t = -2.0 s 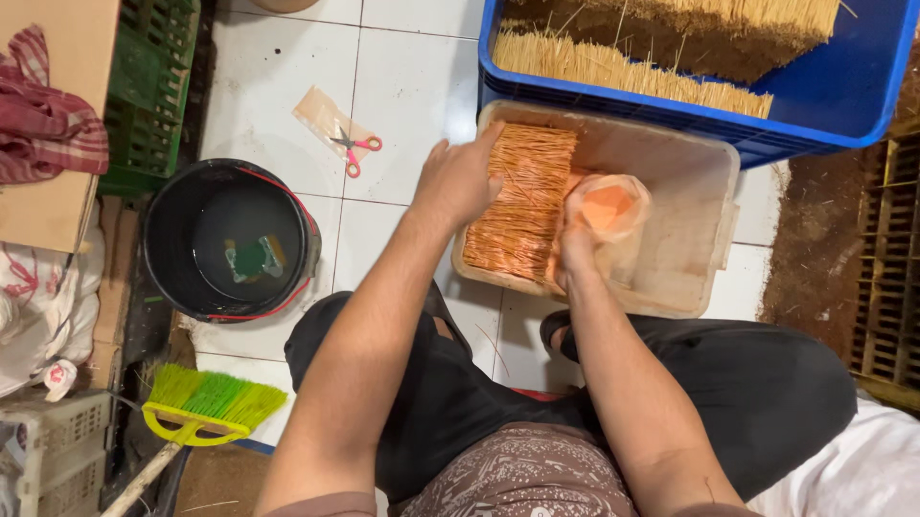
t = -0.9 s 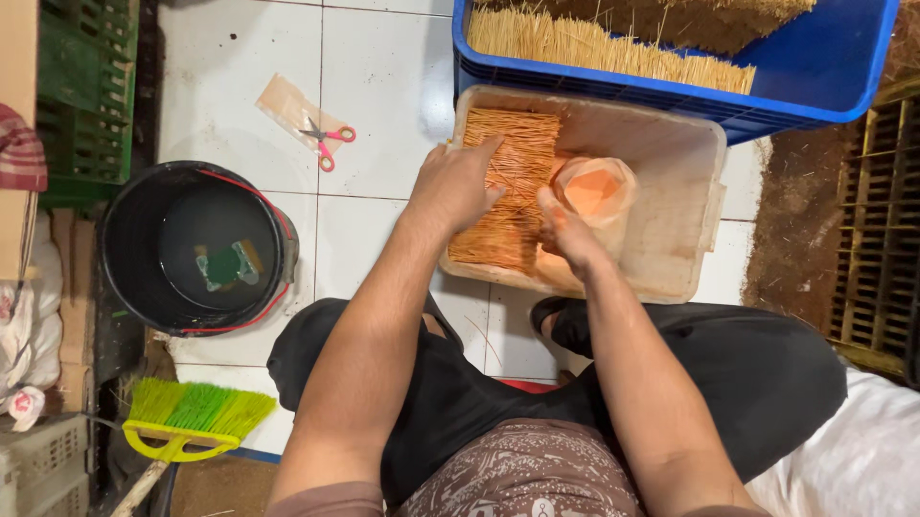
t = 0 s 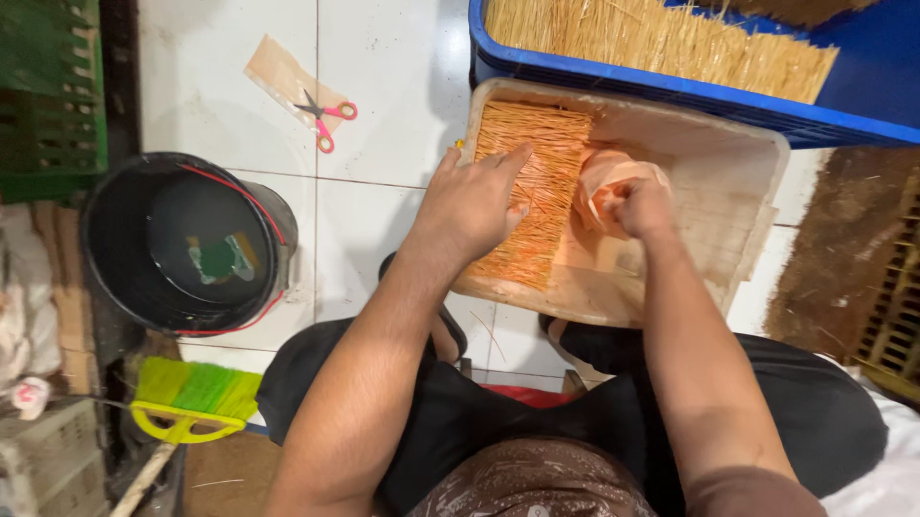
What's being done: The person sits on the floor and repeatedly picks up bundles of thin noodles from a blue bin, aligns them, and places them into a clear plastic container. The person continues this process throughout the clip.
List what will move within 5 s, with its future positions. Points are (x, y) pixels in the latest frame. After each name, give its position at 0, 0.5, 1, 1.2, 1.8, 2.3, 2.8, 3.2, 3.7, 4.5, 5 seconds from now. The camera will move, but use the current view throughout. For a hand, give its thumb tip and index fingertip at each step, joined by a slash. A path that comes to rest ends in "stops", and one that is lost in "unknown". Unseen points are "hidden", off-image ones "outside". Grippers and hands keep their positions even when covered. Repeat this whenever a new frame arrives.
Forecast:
left hand: (525, 210)/(524, 141) (527, 212)/(524, 145) (521, 215)/(515, 154) (514, 215)/(515, 159) (523, 217)/(508, 162) (511, 217)/(506, 163) (519, 217)/(517, 156) (517, 219)/(515, 166) (531, 241)/(531, 201) (524, 249)/(526, 206) (508, 228)/(507, 175)
right hand: (611, 205)/(616, 196) (562, 230)/(570, 229) (523, 229)/(523, 228) (504, 227)/(504, 221) (533, 194)/(541, 181) (613, 203)/(617, 192) (623, 193)/(628, 177) (620, 141)/(611, 124) (556, 130)/(556, 115) (524, 181)/(548, 111) (522, 176)/(557, 90)

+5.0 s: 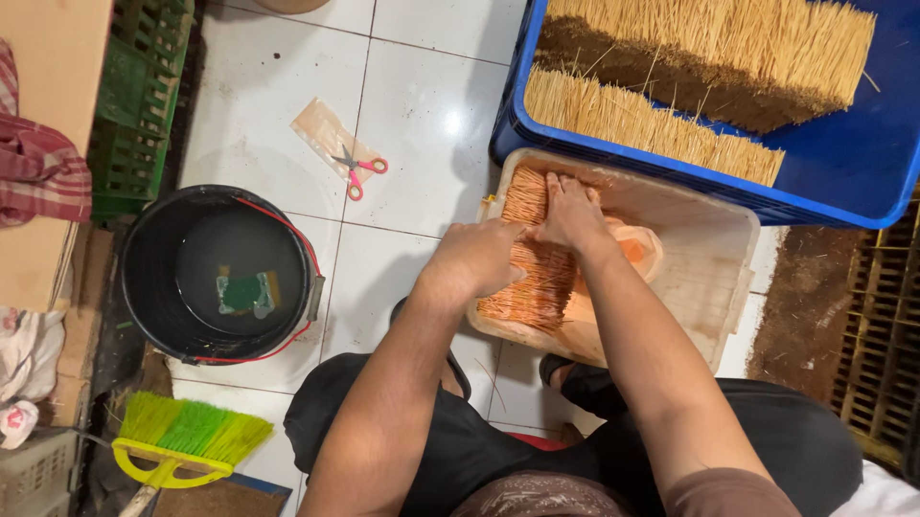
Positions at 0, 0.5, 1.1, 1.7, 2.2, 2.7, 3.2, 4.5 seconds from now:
bundle of orange-seasoned noodle sticks: (535, 250) (527, 235) (523, 231) (525, 227) (525, 240) (529, 238) (537, 254) (558, 177)
left hand: (518, 276)/(518, 231) (514, 267)/(513, 220) (514, 255)/(501, 206) (509, 252)/(504, 201) (506, 252)/(498, 198) (510, 271)/(501, 244) (510, 307)/(512, 305) (520, 251)/(527, 247)
right hand: (524, 236)/(556, 168) (512, 258)/(545, 195) (511, 251)/(541, 203) (526, 257)/(544, 220) (523, 278)/(535, 228) (528, 272)/(535, 227) (529, 276)/(523, 249) (558, 205)/(555, 172)

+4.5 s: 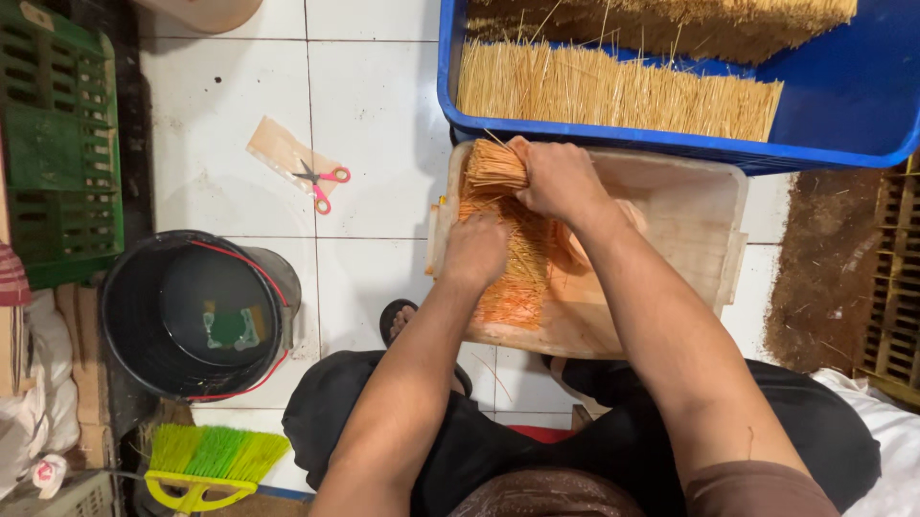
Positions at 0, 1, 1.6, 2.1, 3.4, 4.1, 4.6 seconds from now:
bundle of orange-seasoned noodle sticks: (506, 168) (502, 194) (495, 208) (508, 207) stops
bundle of orange-seasoned noodle sticks: (510, 292) (510, 292) (510, 292) (510, 292) (492, 295) (493, 295) (503, 297)
left hand: (493, 243)/(501, 236) (489, 267)/(489, 257) (493, 281)/(493, 260) (492, 275)/(495, 256) (475, 266)/(491, 227) (476, 268)/(483, 220) (471, 279)/(471, 229)
right hand: (521, 191)/(511, 155) (519, 209)/(505, 164) (495, 247)/(501, 164) (572, 161)/(555, 162) (497, 316)/(507, 267) (506, 314)/(509, 281) (504, 316)/(499, 284)

